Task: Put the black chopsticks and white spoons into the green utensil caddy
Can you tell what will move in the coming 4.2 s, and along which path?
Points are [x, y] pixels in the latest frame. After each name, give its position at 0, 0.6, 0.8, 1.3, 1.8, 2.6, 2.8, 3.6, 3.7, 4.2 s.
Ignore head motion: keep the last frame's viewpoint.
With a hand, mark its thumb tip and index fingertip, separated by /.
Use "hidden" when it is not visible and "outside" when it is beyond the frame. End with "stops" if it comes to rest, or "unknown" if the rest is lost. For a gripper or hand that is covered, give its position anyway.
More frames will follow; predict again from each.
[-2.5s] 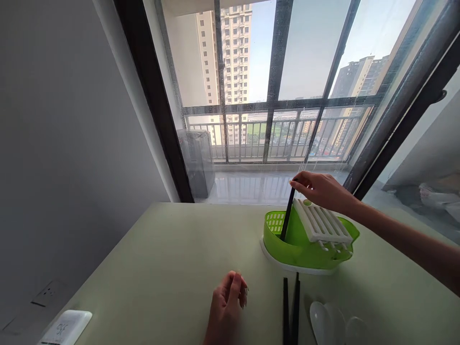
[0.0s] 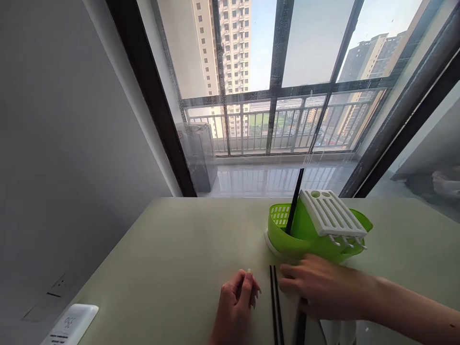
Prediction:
pair of black chopsticks: [301, 314] [301, 311] [305, 311] [294, 308] [278, 261] [263, 268] [264, 268] [265, 265] stops
left hand: [252, 270]/[256, 297] [253, 272]/[256, 298] [253, 271]/[257, 298] [272, 294]/[281, 316] [254, 279]/[263, 294] [260, 283]/[269, 283] [262, 284]/[269, 283] [262, 286]/[263, 285] [262, 288]/[264, 285] [263, 291]/[269, 284]
right hand: [303, 301]/[294, 296] [294, 315]/[304, 323] [295, 316]/[307, 326] [323, 298]/[315, 313] [281, 247]/[297, 255] [257, 263]/[267, 272] [259, 263]/[269, 271] [261, 252]/[270, 262] [262, 252]/[273, 264] [266, 252]/[278, 267]

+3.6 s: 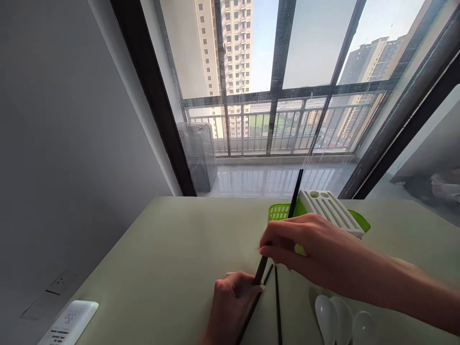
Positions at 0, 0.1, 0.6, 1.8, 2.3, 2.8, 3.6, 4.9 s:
pair of black chopsticks: [263, 264] [263, 264] [266, 266] [297, 183] [291, 202] stops
pair of black chopsticks: [267, 307] [267, 307] [267, 307] [267, 307] [267, 307] [267, 307] [267, 307] [276, 300]
left hand: [260, 285]/[261, 284] [261, 287]/[262, 284] [262, 290]/[267, 283] [238, 260]/[243, 263] [239, 260]/[245, 271] [240, 260]/[246, 273] [242, 262]/[248, 275] [272, 312]/[270, 334]
right hand: [259, 250]/[268, 260] [260, 250]/[271, 262] [265, 250]/[276, 265] [329, 141]/[332, 158] [297, 172]/[304, 181] [291, 173]/[296, 176] [290, 286]/[271, 286] [287, 292]/[298, 301]

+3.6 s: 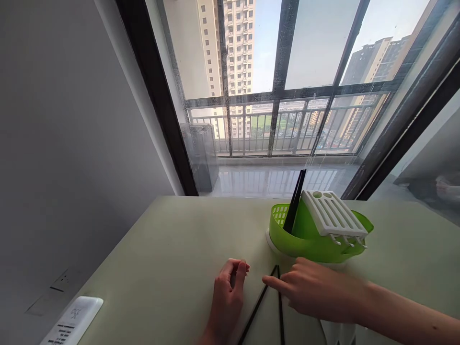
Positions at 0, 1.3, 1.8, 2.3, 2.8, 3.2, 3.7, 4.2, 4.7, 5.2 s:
pair of black chopsticks: [270, 305] [279, 299] [270, 290] [271, 288] [271, 279] [270, 283] [270, 284] [272, 280] [271, 279] [304, 200]
left hand: [245, 261]/[250, 274] [275, 310]/[272, 333] [264, 299]/[276, 314] [262, 296]/[282, 291] [265, 290]/[287, 292] [272, 299]/[290, 308] [274, 298]/[291, 309] [277, 301]/[289, 305] [277, 301]/[289, 311] [235, 261]/[241, 250]
right hand: [293, 285]/[273, 285] [290, 291]/[300, 300] [262, 274]/[279, 301] [279, 272]/[276, 293] [278, 273]/[265, 269] [271, 270]/[273, 286] [273, 274]/[274, 294] [275, 269]/[274, 283] [272, 263]/[281, 277] [334, 167]/[329, 180]

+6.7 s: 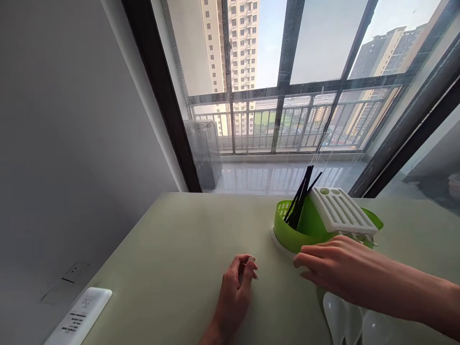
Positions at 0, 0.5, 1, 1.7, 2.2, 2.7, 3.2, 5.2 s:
white soup spoon: [334, 317] [334, 317] [310, 298] [294, 286] [332, 199] [305, 215] [302, 227] [316, 232]
white soup spoon: [352, 321] [352, 321] [352, 321] [352, 321] [352, 321] [352, 321] [352, 321] [327, 326]
left hand: [253, 259]/[257, 265] [253, 260]/[259, 270] [254, 260]/[260, 271] [255, 260]/[261, 272] [254, 260]/[260, 272] [254, 261]/[261, 272] [255, 261]/[262, 273] [257, 263]/[264, 275]

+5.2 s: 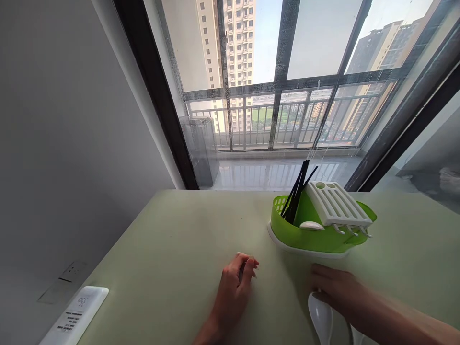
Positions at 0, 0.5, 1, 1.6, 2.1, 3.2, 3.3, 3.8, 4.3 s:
white soup spoon: [321, 317] [304, 306] [304, 247] [304, 186] [306, 187] [291, 199] [291, 199] [287, 202] [287, 217]
right hand: [314, 284]/[316, 300] [316, 276]/[304, 285] unknown

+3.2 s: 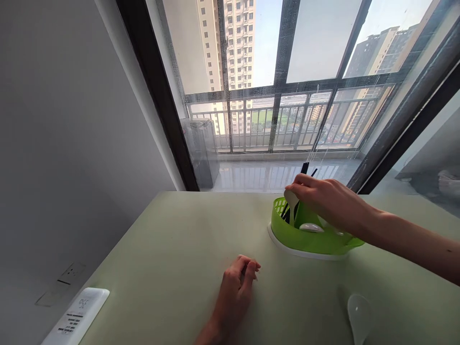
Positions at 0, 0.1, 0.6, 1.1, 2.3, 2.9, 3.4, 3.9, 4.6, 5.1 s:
white soup spoon: [292, 201] [292, 201] [288, 204] [288, 219] [292, 222] stops
white soup spoon: [359, 317] [359, 317] [359, 317] [359, 317] [359, 317] [335, 338] [312, 320] [316, 193] [287, 208] [278, 207]
right hand: [317, 196]/[292, 197] [312, 194]/[292, 197] [305, 194]/[299, 203] [297, 215]/[298, 222] unknown

